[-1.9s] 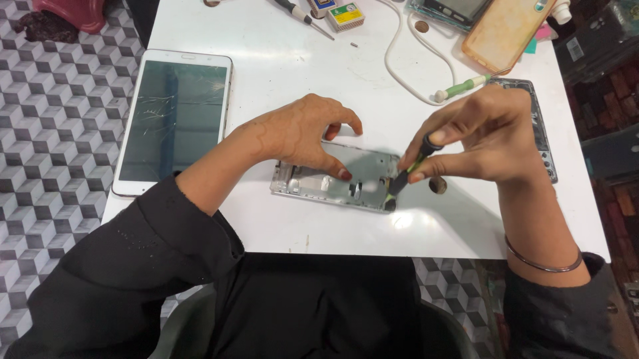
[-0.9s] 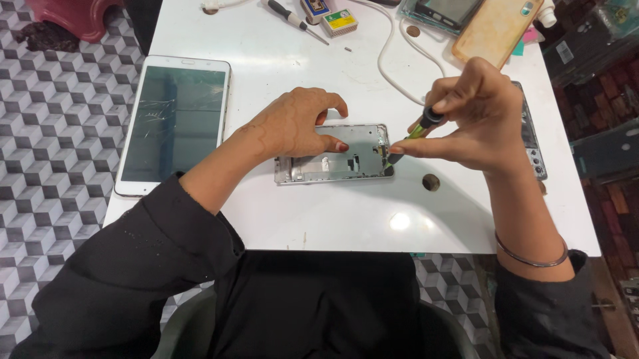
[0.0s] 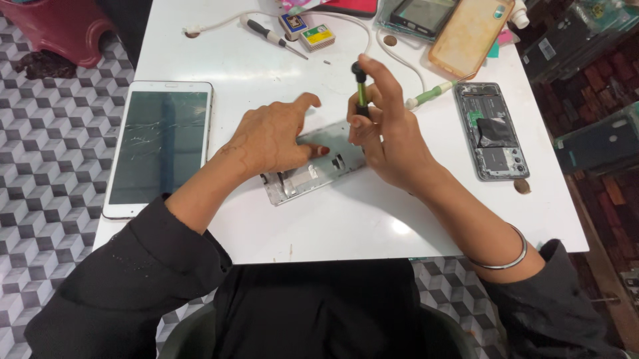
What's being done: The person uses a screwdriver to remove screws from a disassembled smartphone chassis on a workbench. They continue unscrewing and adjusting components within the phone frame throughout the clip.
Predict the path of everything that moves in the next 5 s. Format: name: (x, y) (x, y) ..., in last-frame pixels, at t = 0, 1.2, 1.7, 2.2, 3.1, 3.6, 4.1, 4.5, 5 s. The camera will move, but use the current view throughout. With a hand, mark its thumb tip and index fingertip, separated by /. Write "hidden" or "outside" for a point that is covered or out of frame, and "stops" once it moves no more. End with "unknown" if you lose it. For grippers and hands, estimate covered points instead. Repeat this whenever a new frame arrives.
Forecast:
silver smartphone chassis: (319, 163) (347, 144) (352, 141) (351, 142) (320, 162) stops
green and black screwdriver: (362, 102) (374, 97) (365, 98) (357, 105) (482, 104) (532, 103) (568, 117) stops
dark phone with exposed battery: (491, 131) (491, 131) (491, 131) (491, 131) (491, 131) (502, 125) (516, 109) stops
left hand: (322, 156)/(312, 106) (338, 161)/(340, 150) (333, 176)/(340, 128) (330, 173)/(322, 114) (291, 212)/(296, 139) stops
right hand: (353, 116)/(371, 61) (371, 92)/(399, 82) (365, 92)/(382, 78) (358, 98)/(372, 83) (498, 107)/(558, 81) (490, 125)/(531, 88) (538, 98)/(569, 74) (536, 93)/(570, 67) (534, 96)/(568, 74)

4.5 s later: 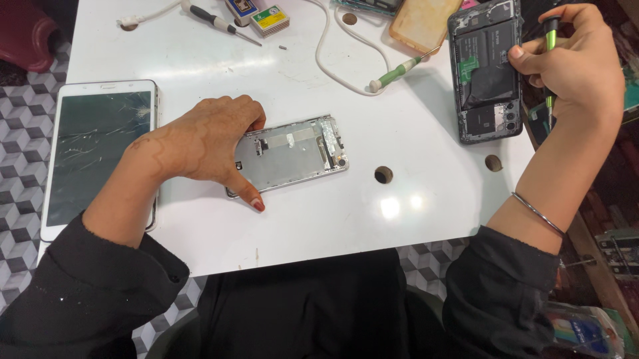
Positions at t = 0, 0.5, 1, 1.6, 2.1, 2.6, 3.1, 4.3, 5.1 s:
green and black screwdriver: (550, 70) (549, 72) (539, 70) (520, 80) (514, 84) outside (322, 89) (317, 92) (317, 94)
dark phone with exposed battery: (486, 72) (486, 76) (486, 94) (472, 101) (471, 105) (462, 108) stops
right hand: (512, 49)/(547, 15) (511, 54)/(546, 24) (502, 73)/(533, 41) (484, 85)/(504, 57) (482, 90)/(497, 63) outside (335, 70)/(340, 53) (329, 73)/(343, 59) (329, 75)/(343, 59)

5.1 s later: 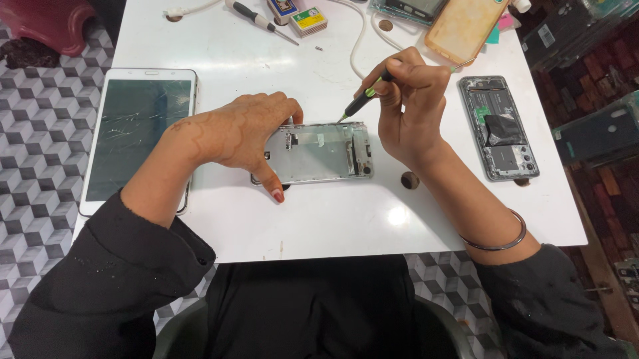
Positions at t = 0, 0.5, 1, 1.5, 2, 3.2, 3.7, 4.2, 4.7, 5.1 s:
silver smartphone chassis: (312, 153) (311, 153) (311, 152) (310, 153) (311, 154) (310, 165) (305, 164) stops
green and black screwdriver: (364, 97) (364, 96) (364, 97) (362, 97) (352, 87) (348, 92) (343, 92) stops
left hand: (280, 206)/(296, 123) (281, 206)/(296, 122) (278, 205)/(297, 122) (278, 205)/(297, 124) (279, 204)/(292, 132) (278, 213)/(291, 139) (292, 208)/(309, 139) stops
right hand: (379, 80)/(397, 67) (378, 81)/(396, 68) (379, 82)/(397, 67) (374, 80)/(392, 66) (350, 84)/(372, 54) (350, 102)/(367, 53) (340, 105)/(361, 56) (346, 101)/(362, 56) (339, 111)/(355, 55) (337, 110)/(356, 59)

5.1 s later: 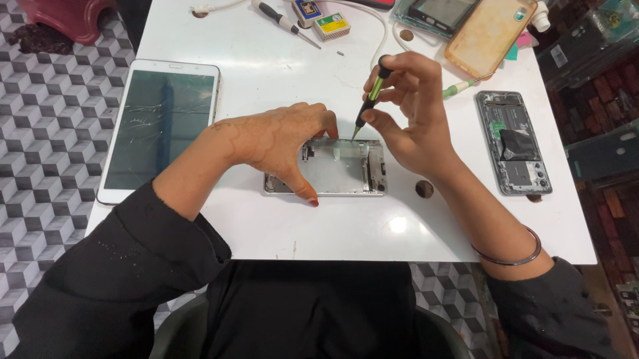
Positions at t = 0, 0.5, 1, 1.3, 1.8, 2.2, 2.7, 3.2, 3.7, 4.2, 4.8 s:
left hand: (311, 207)/(329, 140) (311, 208)/(328, 141) (312, 208)/(329, 142) (311, 210)/(334, 140) (310, 212)/(343, 143) (311, 211)/(342, 143) (310, 211)/(343, 143) (341, 163)/(340, 142) (343, 156)/(341, 146) (337, 147)/(333, 145) (284, 85)/(287, 85)
right hand: (362, 114)/(389, 67) (362, 114)/(388, 60) (366, 109)/(393, 52) (374, 104)/(397, 53) (376, 107)/(405, 47) (363, 112)/(394, 55) (364, 117)/(395, 56) (378, 114)/(400, 60) (375, 114)/(404, 56) (370, 110)/(409, 53) (358, 112)/(391, 59)

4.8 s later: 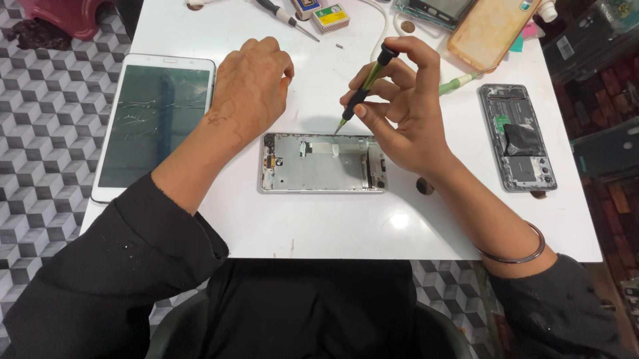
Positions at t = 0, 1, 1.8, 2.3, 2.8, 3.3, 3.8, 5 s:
green and black screwdriver: (364, 88) (358, 91) (353, 91) (346, 99) (354, 96) (353, 100) (356, 96) (356, 94)
left hand: (283, 80)/(285, 80) (285, 95)/(270, 92) (275, 89)/(263, 83) (318, 121)/(318, 107) (323, 172)/(325, 139) (324, 180)/(331, 137) stops
right hand: (358, 107)/(393, 52) (348, 111)/(380, 54) (343, 111)/(364, 60) (342, 119)/(361, 67) (346, 116)/(373, 60) (345, 115)/(368, 61) (355, 109)/(372, 58) (347, 117)/(378, 55)

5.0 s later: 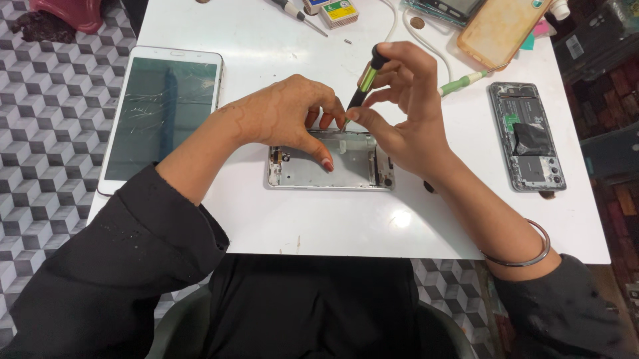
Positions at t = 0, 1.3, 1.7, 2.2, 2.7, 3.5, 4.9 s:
green and black screwdriver: (362, 89) (370, 85) (377, 81) (375, 87) (367, 89) (362, 90) (337, 83)
left hand: (329, 177)/(335, 133) (331, 138)/(330, 128) (329, 142)/(328, 133) (311, 116)/(323, 115) (262, 65)/(269, 66) (306, 95)/(303, 87) (305, 163)/(319, 129)
right hand: (353, 113)/(386, 50) (367, 103)/(406, 54) (369, 98)/(416, 49) (369, 104)/(407, 54) (366, 106)/(393, 59) (354, 107)/(395, 61) (339, 102)/(354, 50)

